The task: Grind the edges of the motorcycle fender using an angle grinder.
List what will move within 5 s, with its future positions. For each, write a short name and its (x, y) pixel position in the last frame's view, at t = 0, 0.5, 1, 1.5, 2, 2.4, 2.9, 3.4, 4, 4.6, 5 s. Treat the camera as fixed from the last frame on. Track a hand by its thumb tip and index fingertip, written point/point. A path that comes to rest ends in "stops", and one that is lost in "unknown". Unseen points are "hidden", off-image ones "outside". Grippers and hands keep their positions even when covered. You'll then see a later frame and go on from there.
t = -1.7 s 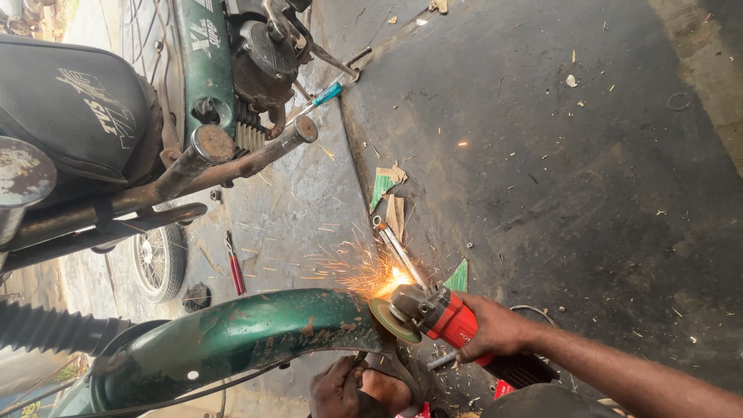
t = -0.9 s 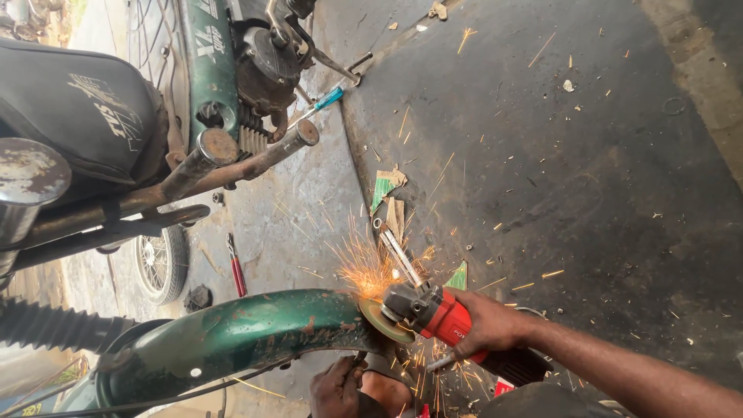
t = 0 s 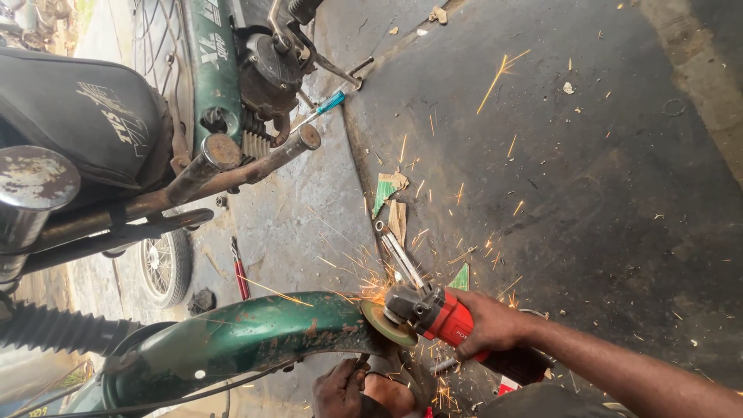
red and black angle grinder: (447, 318) (447, 320) (447, 317) (449, 319) (450, 318) (449, 318) (448, 317) (506, 303) (465, 331) (449, 325) (444, 326)
left hand: (359, 372)/(362, 364) (359, 370)/(363, 365) (361, 368)/(363, 366) (361, 369)/(364, 367) (359, 370)/(364, 366) (361, 370)/(364, 367) (361, 371)/(364, 368) (358, 378)/(358, 373) (354, 377)/(350, 379) (354, 379)/(356, 380) (354, 379)/(356, 379)
right hand: (460, 363)/(431, 307) (463, 359)/(434, 308) (462, 361)/(435, 306) (464, 358)/(435, 309) (464, 358)/(435, 308) (464, 358)/(437, 311) (461, 361)/(433, 309) (505, 340)/(493, 294) (477, 369)/(449, 317) (459, 365)/(435, 316) (453, 364)/(428, 310)

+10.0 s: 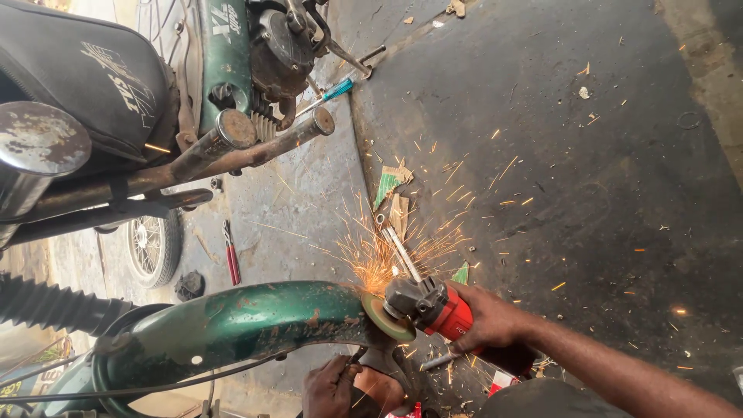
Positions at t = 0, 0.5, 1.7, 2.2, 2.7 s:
red and black angle grinder: (447, 315) (451, 316) (491, 303) (491, 293) (488, 286)
right hand: (459, 356)/(432, 302) (459, 357)/(435, 306) (487, 329)/(469, 275) (483, 326)/(472, 272) (501, 317)/(472, 259)

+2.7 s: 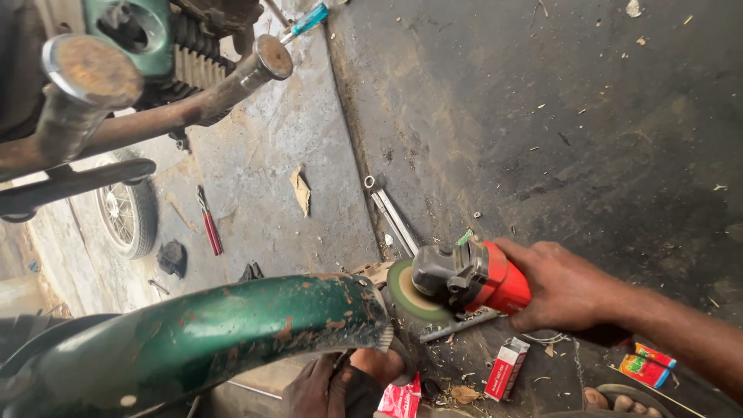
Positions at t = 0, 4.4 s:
red and black angle grinder: (492, 282) (450, 303)
right hand: (510, 323)/(472, 247) (447, 347)/(432, 300)

